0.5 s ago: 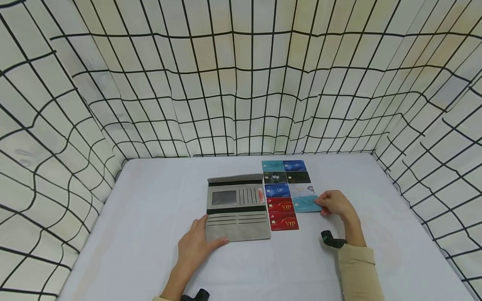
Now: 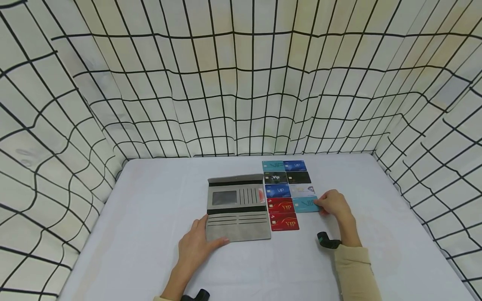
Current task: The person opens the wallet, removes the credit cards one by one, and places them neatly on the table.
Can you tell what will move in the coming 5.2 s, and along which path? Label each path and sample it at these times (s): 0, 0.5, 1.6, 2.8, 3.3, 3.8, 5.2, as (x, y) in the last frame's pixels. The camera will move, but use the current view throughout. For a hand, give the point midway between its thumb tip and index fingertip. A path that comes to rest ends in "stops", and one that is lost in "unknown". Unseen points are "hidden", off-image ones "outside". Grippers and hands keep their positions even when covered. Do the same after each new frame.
right hand: (308, 204) (307, 204) (284, 188) (255, 188) (251, 190) (251, 190) (258, 189)

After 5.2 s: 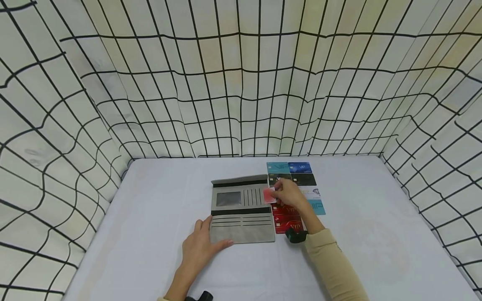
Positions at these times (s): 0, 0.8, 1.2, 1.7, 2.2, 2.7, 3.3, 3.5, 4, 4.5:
white card with red circle: (269, 196) (274, 195) (276, 195) (284, 195) (294, 197) (305, 202) (316, 214) (317, 219) (317, 223) (317, 224)
right hand: (262, 191) (270, 190) (275, 190) (285, 190) (295, 194) (305, 200) (317, 211) (318, 215) (318, 220) (318, 221)

